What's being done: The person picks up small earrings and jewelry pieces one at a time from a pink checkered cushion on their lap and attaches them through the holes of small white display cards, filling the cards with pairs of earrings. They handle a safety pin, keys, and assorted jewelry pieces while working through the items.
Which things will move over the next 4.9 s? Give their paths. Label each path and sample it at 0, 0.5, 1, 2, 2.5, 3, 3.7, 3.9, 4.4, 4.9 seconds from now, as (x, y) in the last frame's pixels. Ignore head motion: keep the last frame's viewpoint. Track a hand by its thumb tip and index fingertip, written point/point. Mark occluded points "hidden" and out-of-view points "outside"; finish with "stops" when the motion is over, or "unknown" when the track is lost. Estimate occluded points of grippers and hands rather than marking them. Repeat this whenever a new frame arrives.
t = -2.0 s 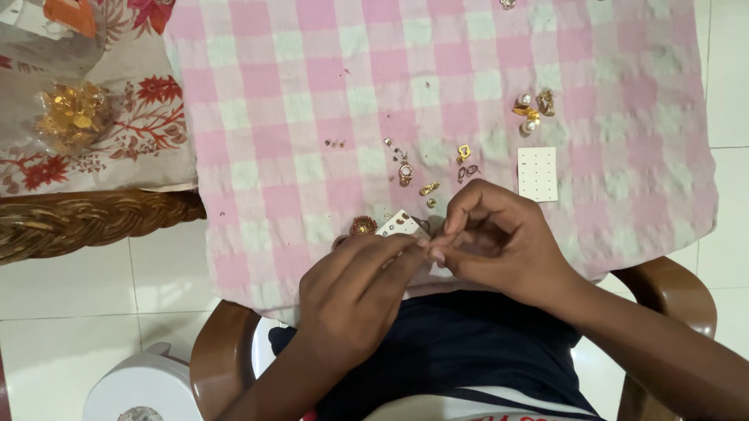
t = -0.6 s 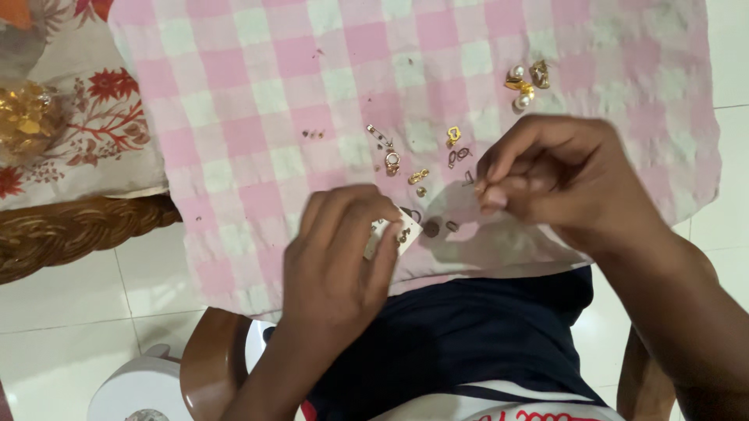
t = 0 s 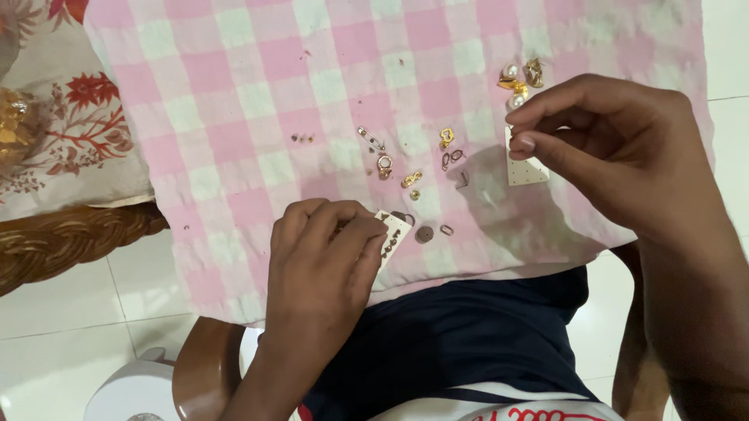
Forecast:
white display card filled with stud earrings: (387, 240) (378, 231) (373, 230) (403, 231) (410, 240) (414, 305) (413, 310) (411, 310) (417, 315) (374, 269)
left hand: (380, 241)/(377, 227) (365, 232)/(360, 220) (360, 233)/(355, 219) (392, 265)/(389, 241) (399, 266)/(392, 249) (399, 281)/(402, 263) (404, 285)/(407, 271) (402, 286)/(404, 270) (410, 300)/(410, 286) (361, 273)/(359, 256)
right hand: (530, 138)/(520, 118) (494, 184)/(482, 172) (455, 237)/(436, 233) (436, 234)/(429, 224) (436, 231)/(437, 214) (449, 269)/(456, 257) (445, 279)/(454, 268) (441, 279)/(449, 265) (442, 290)/(437, 276) (479, 220)/(484, 196)

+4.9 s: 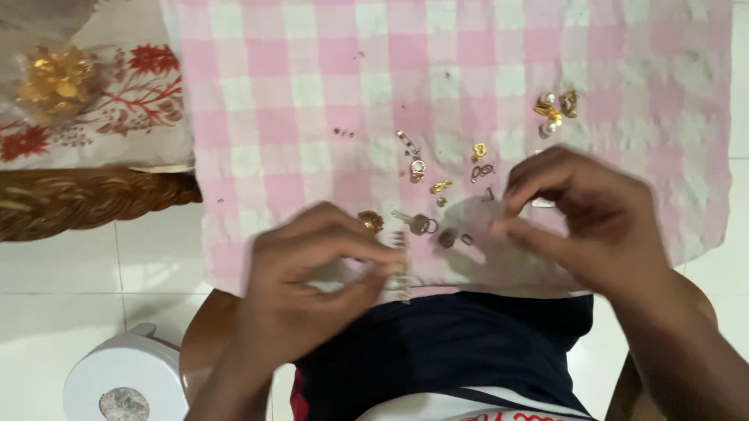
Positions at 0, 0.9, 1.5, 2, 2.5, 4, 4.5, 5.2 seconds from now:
white display card filled with stud earrings: (400, 267) (363, 171) (368, 189) stops
left hand: (388, 269)/(392, 251) (340, 205)/(340, 171) (317, 183)/(304, 160) (331, 143)/(336, 128) (346, 147)/(353, 129) (536, 144)/(531, 135) (514, 150)/(507, 130) (393, 160)/(399, 145)
right hand: (504, 232)/(513, 209) (474, 189)/(481, 168) (472, 190)/(468, 174) (475, 204)/(473, 174) (507, 172)/(510, 159) (533, 147)/(529, 142) (506, 168)/(512, 162) (510, 156)/(503, 150)

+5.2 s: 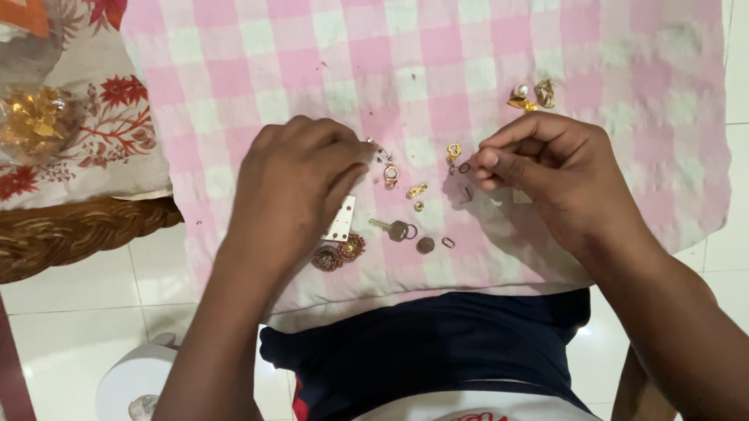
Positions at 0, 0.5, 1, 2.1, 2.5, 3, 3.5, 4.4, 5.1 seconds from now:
small dark oval earring: hidden hidden hidden hidden hidden hidden hidden (447, 181) (462, 204)
left hand: (365, 169)/(369, 153) (314, 146)/(303, 126) (369, 146)/(369, 135) (457, 178)/(452, 164) (445, 182)/(453, 163) (439, 191)/(452, 165) (440, 191)/(446, 179) (437, 188)/(443, 172) (449, 203)/(460, 193)
right hand: (492, 154)/(485, 148) (491, 154)/(475, 142) (488, 160)/(478, 145) (491, 169)/(468, 155) (534, 140)/(494, 128) (548, 136)/(502, 125) (535, 154)/(494, 123) (493, 175)/(501, 151) (495, 200)/(492, 167)

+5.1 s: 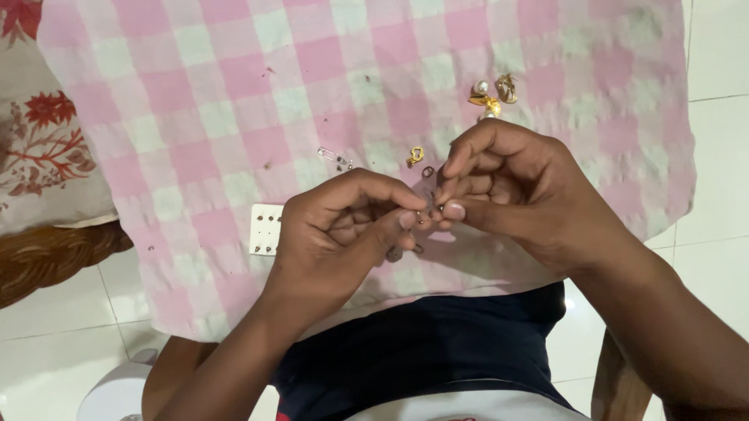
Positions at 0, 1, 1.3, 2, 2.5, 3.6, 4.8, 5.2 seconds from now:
mostly empty white display card: (493, 190) (493, 190) (493, 190) (493, 190) (493, 190) (491, 183) (450, 170) (442, 174)
small dark oval earring: (421, 215) (433, 226) (435, 229) (417, 214) hidden (401, 192) (417, 206) (414, 205)
left hand: (407, 217)/(418, 205) (417, 231)/(425, 212) (416, 237)/(423, 215) (410, 221)/(415, 207) (425, 222)/(426, 204) (391, 198)/(396, 182) (401, 218)/(407, 201) (401, 217)/(406, 200)
right hand: (456, 208)/(451, 174) (461, 223)/(459, 190) (457, 228)/(464, 194) (504, 154)/(528, 136) (565, 133)/(584, 100) (504, 170)/(504, 151) (455, 209)/(447, 197) (452, 212)/(443, 202)

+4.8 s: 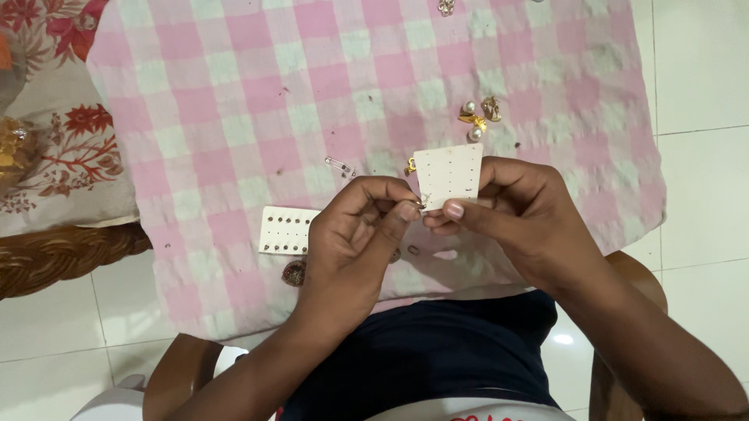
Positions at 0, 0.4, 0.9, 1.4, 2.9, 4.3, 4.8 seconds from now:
mostly empty white display card: (448, 177) (441, 182) (443, 187) (457, 193) (414, 212) (433, 230) (431, 260)
small dark oval earring: (421, 203) (419, 203) (418, 204) (431, 206) hidden (422, 232) (426, 253)
left hand: (408, 214)/(413, 200) (408, 213)/(412, 200) (410, 213)/(414, 204) (426, 224)/(426, 199) (384, 218)/(410, 203) (417, 227)/(428, 223) (421, 246)/(426, 242)
right hand: (454, 209)/(447, 199) (451, 212)/(443, 204) (440, 225)/(430, 180) (447, 218)/(444, 190) (515, 156)/(521, 148) (462, 236)/(462, 223) (462, 257)/(466, 243)

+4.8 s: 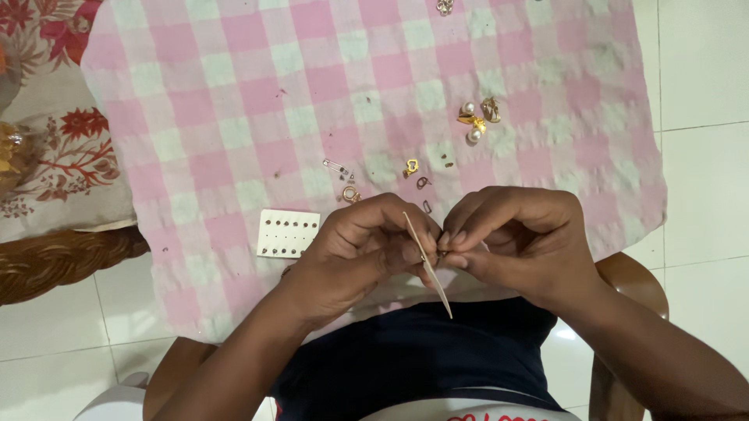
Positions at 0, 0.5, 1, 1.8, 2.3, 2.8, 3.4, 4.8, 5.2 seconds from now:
mostly empty white display card: (427, 264) (434, 266) (440, 267) (467, 296) (468, 352) (430, 268) (414, 243) (418, 243) (422, 253)
small dark oval earring: (423, 256) (428, 258) (433, 258) hidden hidden (408, 276) (397, 258) (410, 266) (416, 268)
left hand: (418, 249)/(423, 246) (422, 249)/(430, 245) (425, 256)/(433, 244) (437, 281)/(445, 266) (431, 333)/(433, 316) (406, 282)/(406, 269) (393, 264)/(399, 251) (400, 282)/(404, 252) (405, 285)/(410, 259)
right hand: (459, 260)/(463, 246) (462, 261)/(469, 247) (461, 267)/(469, 248) (472, 288)/(467, 267) (456, 334)/(454, 318) (450, 245)/(440, 230) (455, 210)/(456, 198) (425, 276)/(421, 255) (427, 280)/(423, 255)

